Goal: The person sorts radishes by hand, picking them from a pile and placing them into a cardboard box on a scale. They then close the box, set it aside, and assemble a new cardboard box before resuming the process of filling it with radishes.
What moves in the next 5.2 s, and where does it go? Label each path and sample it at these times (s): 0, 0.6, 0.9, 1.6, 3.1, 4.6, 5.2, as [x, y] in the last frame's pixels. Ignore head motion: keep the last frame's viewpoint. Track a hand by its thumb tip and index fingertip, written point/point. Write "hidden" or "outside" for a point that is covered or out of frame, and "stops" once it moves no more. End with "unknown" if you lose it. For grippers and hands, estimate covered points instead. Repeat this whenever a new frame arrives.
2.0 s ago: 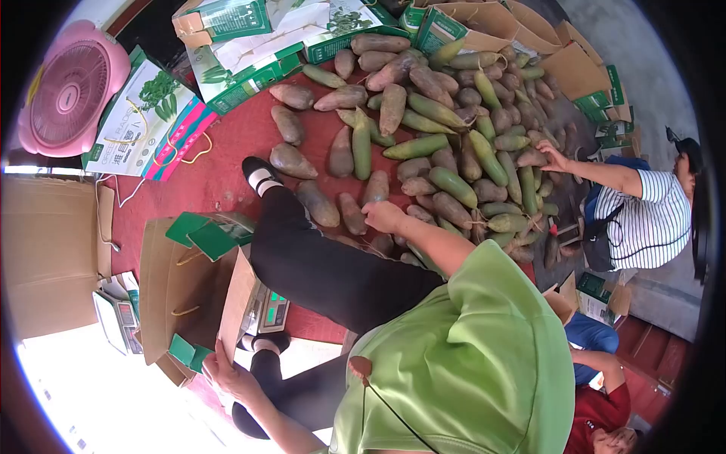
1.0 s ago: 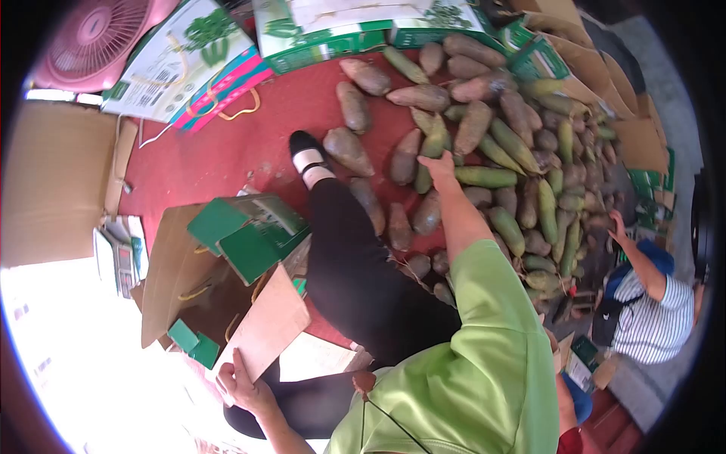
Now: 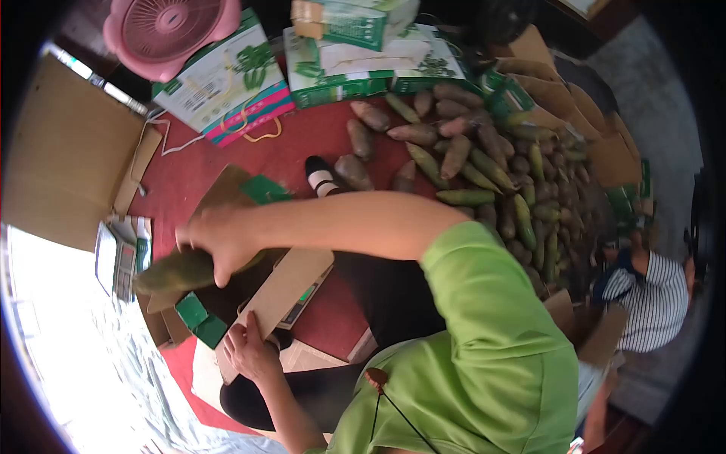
large green radish: hidden [467, 176] [467, 176] [467, 176] [434, 180] hidden [266, 243]
right hand: [224, 281]/[189, 251] [236, 284]/[219, 271] [299, 197]/[290, 179] [454, 196]/[454, 187] [450, 201]/[453, 180] [234, 274]/[224, 264] [382, 172]/[375, 160]

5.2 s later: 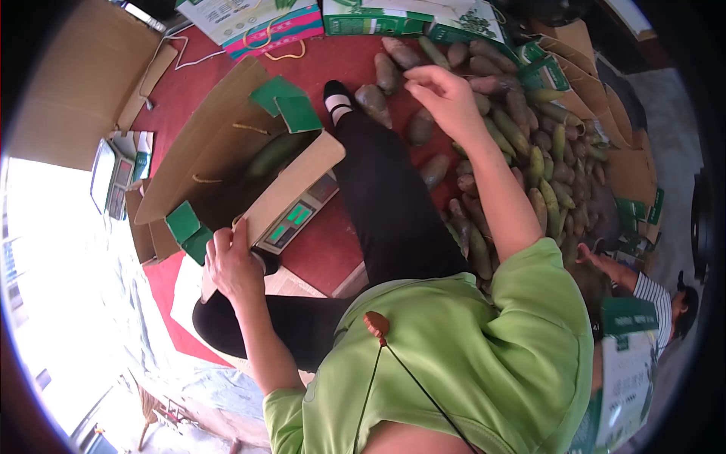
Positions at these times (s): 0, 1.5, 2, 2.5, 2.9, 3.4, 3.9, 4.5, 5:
open cardboard box with green flaps: [238, 176] [246, 168] [246, 168] [246, 168] [235, 175] [223, 185] [219, 194] [226, 188] [248, 177]
plump green radish: [494, 200] [494, 200] [494, 200] [495, 209] [489, 190] [500, 148] [193, 129] hidden hidden
left hand: [240, 246]/[240, 222] [539, 331]/[560, 290] [207, 207]/[232, 231] [224, 231]/[224, 221] [263, 248]/[248, 235] [259, 250]/[249, 236] [255, 246]/[250, 237] [253, 242]/[249, 232] [252, 243]/[252, 229]
right hand: [414, 87]/[408, 75] [404, 177]/[400, 170] [405, 194]/[400, 188] [488, 179]/[491, 166] [485, 209]/[496, 189] [488, 156]/[498, 135] [208, 156]/[170, 94] [235, 198]/[219, 169] [476, 167]/[476, 156]

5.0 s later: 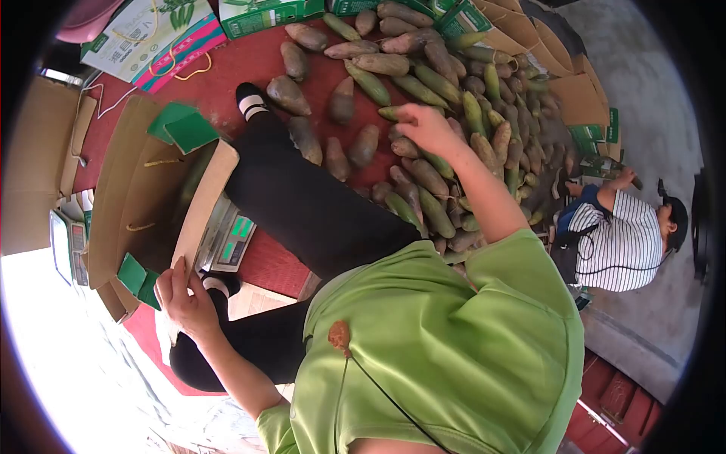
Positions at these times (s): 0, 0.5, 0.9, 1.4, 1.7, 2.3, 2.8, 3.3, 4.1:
open cardboard box with green flaps: [161, 210] [164, 206] [165, 198] [153, 202] [148, 210] [138, 235] [141, 238] [152, 217] [161, 205]
thick green radish: [438, 163] [438, 163] [433, 137] [420, 137] [428, 125] [27, 211] hidden hidden hidden
right hand: [398, 128]/[397, 116] [425, 179]/[428, 171] [429, 151]/[437, 130] [425, 154]/[430, 131] [431, 136]/[442, 113] [108, 159]/[79, 66] [138, 254]/[104, 239] [294, 114]/[289, 101] [422, 170]/[421, 164]

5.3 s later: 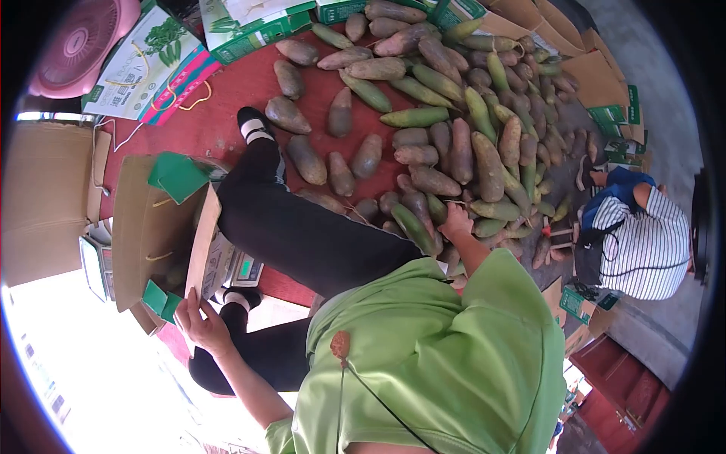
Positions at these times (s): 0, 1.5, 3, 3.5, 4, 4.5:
open cardboard box with green flaps: [168, 241] [156, 277] [158, 259] [158, 259] [168, 253] [166, 245]
tapered green radish: [438, 209] [369, 128] hidden hidden hidden hidden
left hand: [198, 300]/[191, 289] [190, 309]/[179, 303] [175, 314]/[168, 308] [163, 340]/[164, 341] [196, 346]/[199, 353] [196, 341]/[199, 352]
right hand: [440, 230]/[450, 206] [398, 158]/[382, 112] [404, 213]/[401, 208] [398, 212]/[394, 205] [382, 210]/[381, 207] [383, 214]/[381, 210]

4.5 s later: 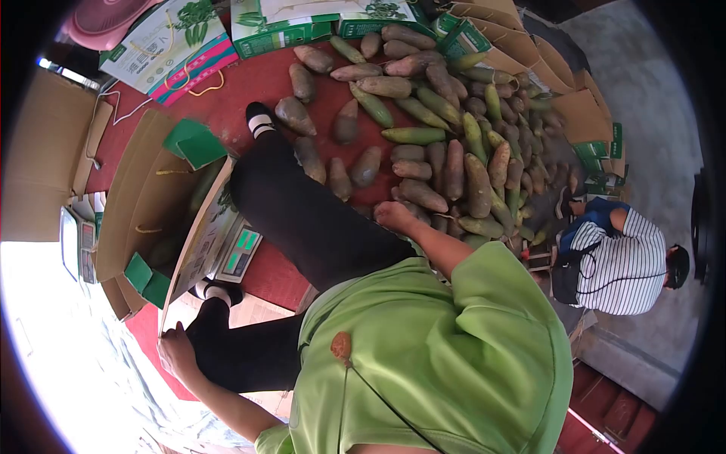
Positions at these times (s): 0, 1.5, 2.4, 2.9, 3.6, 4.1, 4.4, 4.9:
left hand: [178, 325]/[179, 338] [164, 327]/[144, 326] [152, 327]/[141, 325] [146, 329]/[139, 326] [146, 329]/[145, 332] [153, 326]/[143, 328] [154, 320]/[143, 325] [153, 318]/[144, 326]
right hand: [378, 220]/[376, 216] [372, 217]/[369, 214] [367, 219]/[365, 215] [368, 217]/[364, 214] [366, 218]/[363, 212] [367, 205]/[364, 202] [375, 192]/[372, 187] [392, 171]/[391, 167]

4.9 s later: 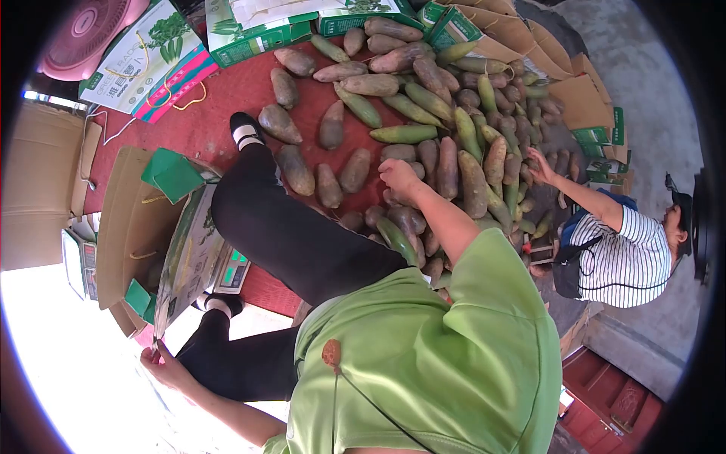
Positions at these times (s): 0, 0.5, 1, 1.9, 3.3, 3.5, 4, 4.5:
open cardboard box with green flaps: [157, 241] [157, 242] [156, 242] [157, 246] [149, 251] [145, 252] [146, 271] [154, 247]
yellow-green radish: [467, 133] [467, 133] [468, 133] [456, 121] [353, 106] [289, 97] [99, 269] hidden
right hand: [381, 176]/[380, 172] [388, 169]/[388, 165] [439, 128]/[440, 114] [458, 129]/[460, 114] [347, 116]/[358, 84] [285, 108]/[300, 60] [111, 264]/[84, 242] [208, 169]/[200, 148]

